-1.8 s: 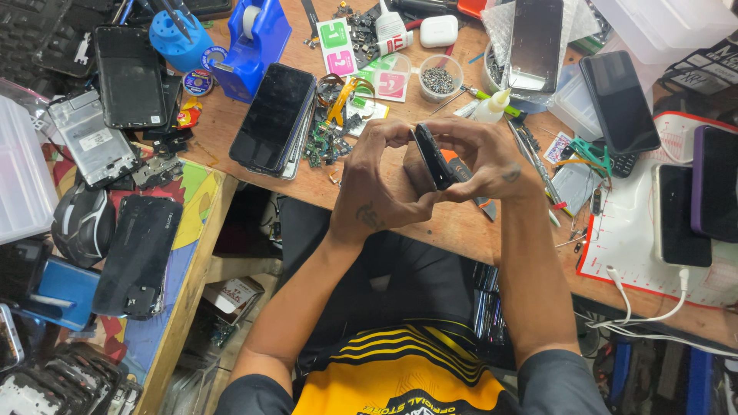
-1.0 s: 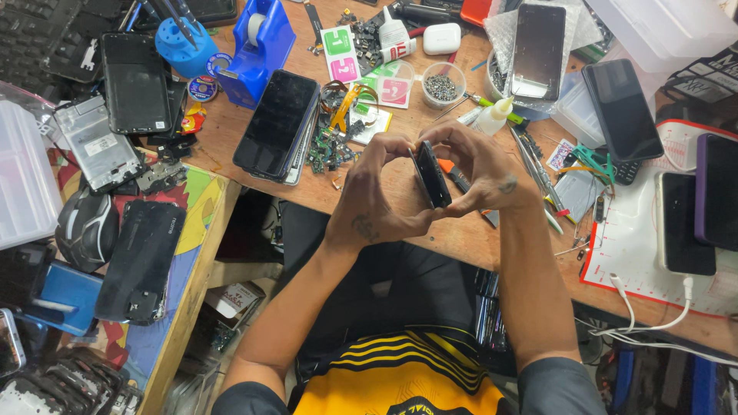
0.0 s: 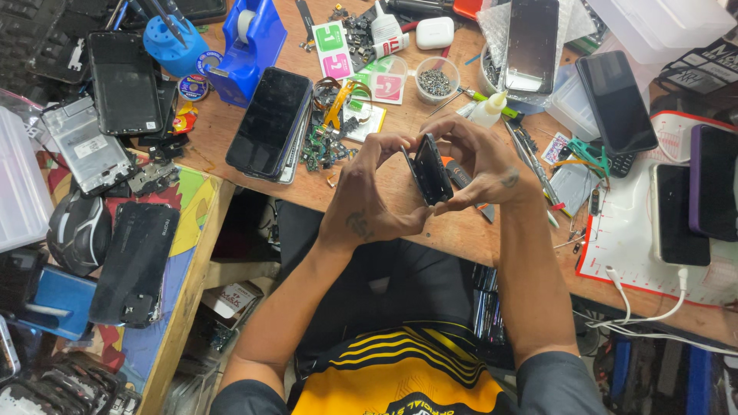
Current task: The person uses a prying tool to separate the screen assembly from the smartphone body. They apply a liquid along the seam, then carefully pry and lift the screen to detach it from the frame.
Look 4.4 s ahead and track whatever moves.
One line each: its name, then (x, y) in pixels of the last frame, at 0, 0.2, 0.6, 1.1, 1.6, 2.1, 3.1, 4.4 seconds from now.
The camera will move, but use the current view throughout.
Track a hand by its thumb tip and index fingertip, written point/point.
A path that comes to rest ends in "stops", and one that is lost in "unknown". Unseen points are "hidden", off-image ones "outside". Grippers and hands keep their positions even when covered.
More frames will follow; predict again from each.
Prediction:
phone screen assembly with orange flex cable: (417, 175) (416, 175) (414, 176) (404, 178) (378, 163) (380, 168) (346, 155) (326, 137)
black and silver smartphone body frame: (434, 169) (435, 167) (438, 167) (437, 166) (387, 163) (388, 170) (355, 157) (443, 132)
left hand: (433, 209)/(407, 143) (431, 209)/(405, 144) (428, 211)/(405, 145) (417, 213)/(396, 148) (348, 133)/(370, 113) (337, 122)/(378, 120) (292, 123)/(335, 109) (352, 154)/(326, 95)
right hand: (444, 212)/(425, 140) (450, 209)/(427, 136) (447, 210)/(429, 136) (443, 210)/(428, 134) (406, 160)/(407, 119) (395, 161)/(391, 142) (421, 191)/(415, 141) (399, 196)/(432, 102)

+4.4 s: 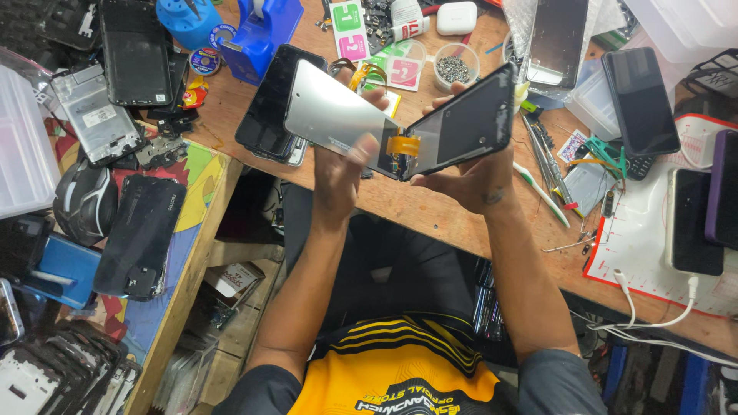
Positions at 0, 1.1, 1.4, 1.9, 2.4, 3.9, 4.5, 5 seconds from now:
phone screen assembly with orange flex cable: (343, 120) (322, 129) (312, 135) (299, 135) (294, 125) (368, 125) (397, 108) (394, 121)
black and silver smartphone body frame: (461, 123) (455, 146) (459, 147) (456, 152) (468, 139) (429, 176) stops
left hand: (368, 139)/(345, 76) (377, 154)/(378, 116) (363, 136)/(368, 111) (336, 127)/(355, 107) (319, 128)/(354, 115) (366, 130)/(382, 105) (372, 127)/(372, 103) (373, 129)/(373, 112)
right hand: (412, 186)/(454, 91) (402, 198)/(440, 111) (403, 188)/(414, 130) (403, 193)/(420, 130) (432, 193)/(454, 102) (417, 185)/(422, 175) (412, 158)/(410, 137) (421, 151)/(416, 136)

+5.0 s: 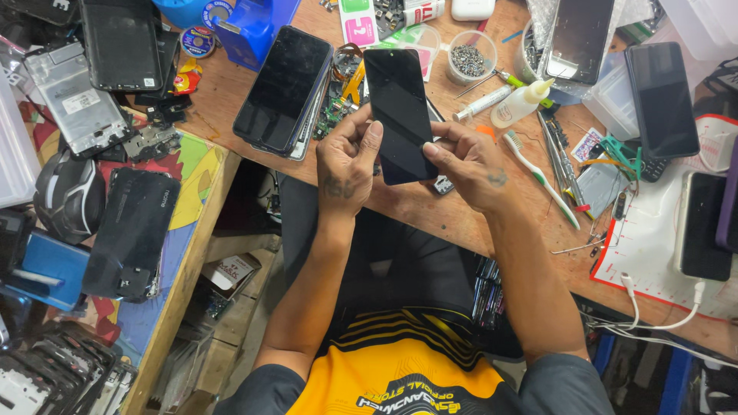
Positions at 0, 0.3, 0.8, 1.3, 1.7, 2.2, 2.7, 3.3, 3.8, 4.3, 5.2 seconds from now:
phone screen assembly with orange flex cable: (400, 115) (400, 115) (401, 111) (404, 105) (431, 97) (445, 112) (443, 99) (422, 100) (409, 59) outside outside
left hand: (378, 125)/(378, 105) (373, 122)/(379, 102) (379, 134)/(377, 105) (389, 127)/(387, 95) (434, 127)/(437, 94) (450, 177)/(443, 146) (446, 173)/(433, 154) (408, 140)/(394, 122) (377, 62)/(385, 77) (369, 10)/(368, 7) outside
right hand: (428, 148)/(422, 131) (429, 142)/(417, 129) (429, 137)/(416, 126) (416, 150)/(418, 118) (444, 130)/(416, 136) (488, 111)/(437, 105) (483, 125)/(431, 116) (460, 126)/(416, 119) (430, 136)/(416, 135) (421, 142)/(409, 136) (438, 133)/(434, 122)

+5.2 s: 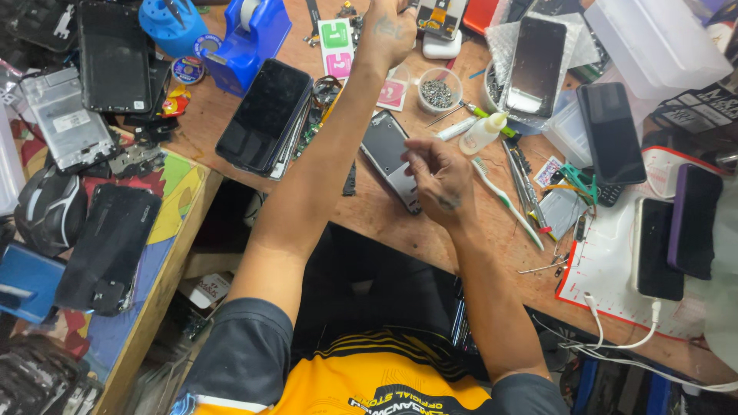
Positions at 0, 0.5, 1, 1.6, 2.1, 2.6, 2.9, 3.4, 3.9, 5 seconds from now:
black and silver smartphone body frame: (392, 159) (387, 159) (401, 161) (409, 175) (412, 172) (415, 174) (405, 174) (405, 197) stops
left hand: (410, 9)/(411, 1) (348, 152)/(355, 145) (391, 188)/(382, 176) (385, 176)/(384, 176) (381, 173)/(378, 180) (382, 177)/(376, 188) (382, 177)/(375, 181) (380, 193)/(375, 186) (367, 191)/(366, 187) (357, 208)/(359, 211)
right hand: (410, 154)/(407, 144) (384, 203)/(413, 144) (389, 201)/(435, 149) (407, 196)/(427, 165) (416, 189)/(433, 163) (419, 187)/(436, 162) (410, 192)/(426, 165) (459, 192)/(464, 177) (512, 163)/(518, 160) (447, 222)/(443, 209)

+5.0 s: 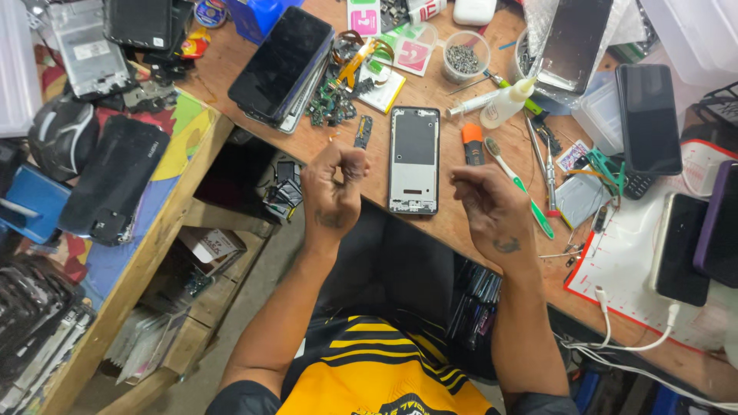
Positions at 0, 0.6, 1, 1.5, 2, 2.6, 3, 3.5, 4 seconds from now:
thin metal prying tool: (475, 190) (464, 185) (471, 182) (474, 176) (471, 176) (475, 175) (482, 181) (488, 190) (503, 230)
left hand: (365, 157)/(367, 163) (395, 141)/(380, 159) (382, 142)/(386, 121) (372, 130)/(381, 117) (376, 134)/(379, 113) (385, 155)/(389, 128) (402, 157)/(419, 118) (395, 170)/(418, 137) (403, 173)/(426, 153)
right hand: (458, 188)/(455, 173) (461, 190)/(470, 177) (470, 186)/(465, 184) (470, 190)/(467, 176) (468, 189)/(464, 177) (472, 190)/(471, 178) (482, 192)/(482, 179) (488, 196)/(490, 176) (492, 196)/(488, 175)

